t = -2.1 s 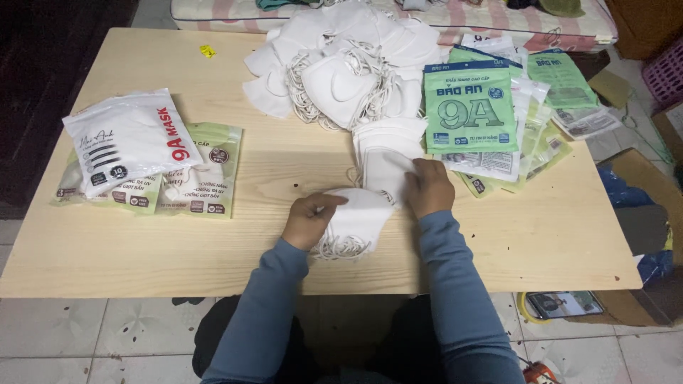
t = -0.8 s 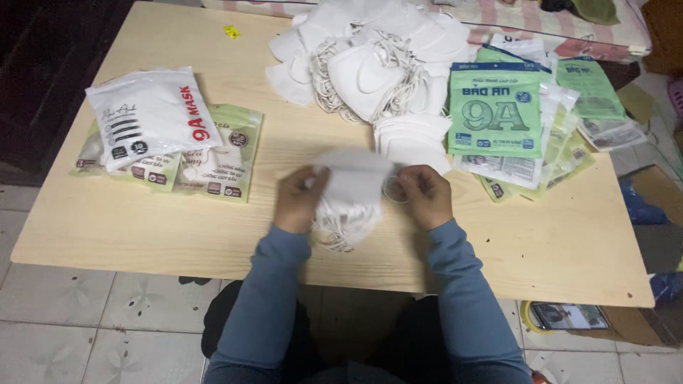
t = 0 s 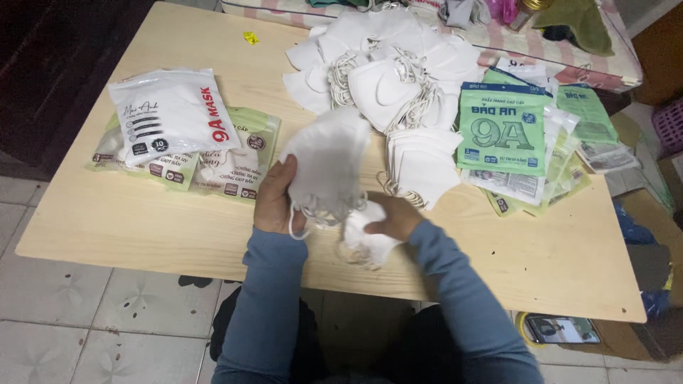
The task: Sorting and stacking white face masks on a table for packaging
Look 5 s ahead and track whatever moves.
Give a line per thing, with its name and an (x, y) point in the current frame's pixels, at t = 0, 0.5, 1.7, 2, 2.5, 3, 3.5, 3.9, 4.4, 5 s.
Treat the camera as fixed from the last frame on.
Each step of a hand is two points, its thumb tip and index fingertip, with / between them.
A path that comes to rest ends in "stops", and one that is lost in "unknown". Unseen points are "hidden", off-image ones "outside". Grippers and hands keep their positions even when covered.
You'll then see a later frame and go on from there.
stack of white face masks: (327, 165) (387, 229) (385, 222) (385, 222) (387, 222) (375, 222) (373, 215) (380, 222) (372, 215) (368, 208)
white folded face mask: (428, 178) (434, 184) (431, 183) (430, 184) (447, 178) (419, 213) (421, 210) (393, 211) hidden hidden
left hand: (293, 153)/(304, 152) (375, 205)/(370, 207) (373, 201)/(370, 196) (372, 204)/(375, 197) (371, 201)/(380, 186) (376, 191)/(375, 189) (370, 187)/(368, 188) (371, 192)/(368, 184) (358, 190)/(355, 173) (338, 169)/(345, 184)
right hand: (361, 228)/(364, 194) (439, 182)/(448, 166) (434, 188)/(455, 166) (431, 191)/(451, 170) (469, 171)/(476, 170) (428, 193)/(431, 190) (431, 191)/(434, 186) (408, 191)/(407, 184) (391, 227)/(384, 197) (376, 223)/(386, 190)

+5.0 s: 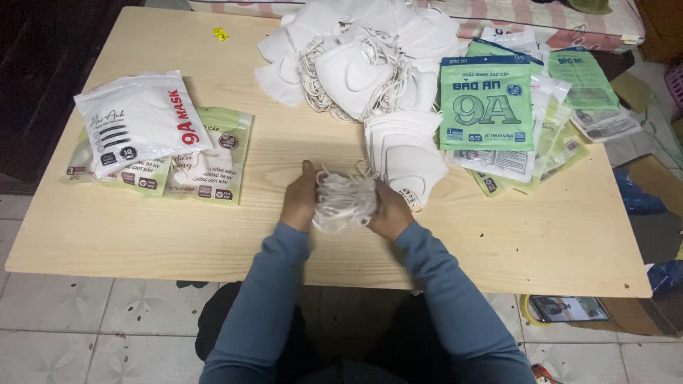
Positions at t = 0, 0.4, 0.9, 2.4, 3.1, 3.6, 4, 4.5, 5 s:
stack of white face masks: (345, 201) (346, 200) (365, 197) (334, 221) stops
left hand: (307, 164)/(320, 178) (300, 154)/(320, 170) (293, 159)/(327, 170) (313, 167)/(327, 182) (323, 169)/(344, 184) (321, 172)/(341, 185) (319, 171)/(336, 174) stops
right hand: (354, 215)/(364, 181) (353, 203)/(362, 183) (376, 178)/(370, 167) (344, 226)/(340, 211) (351, 217)/(356, 181) (342, 236)/(343, 215) (355, 219)/(349, 198) (345, 229)/(345, 210) (353, 219)/(346, 208)

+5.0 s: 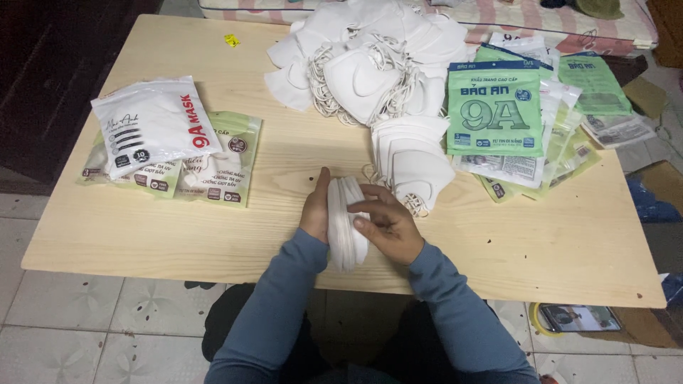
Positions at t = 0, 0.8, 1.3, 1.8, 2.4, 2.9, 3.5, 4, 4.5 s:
right hand: (360, 222)/(352, 210) (355, 223)/(350, 206) (359, 218)/(351, 200) (352, 227)/(350, 206) (348, 234)/(349, 206) (357, 220)/(350, 204) (356, 218)/(356, 192) (361, 214)/(357, 198) (365, 211)/(360, 196)

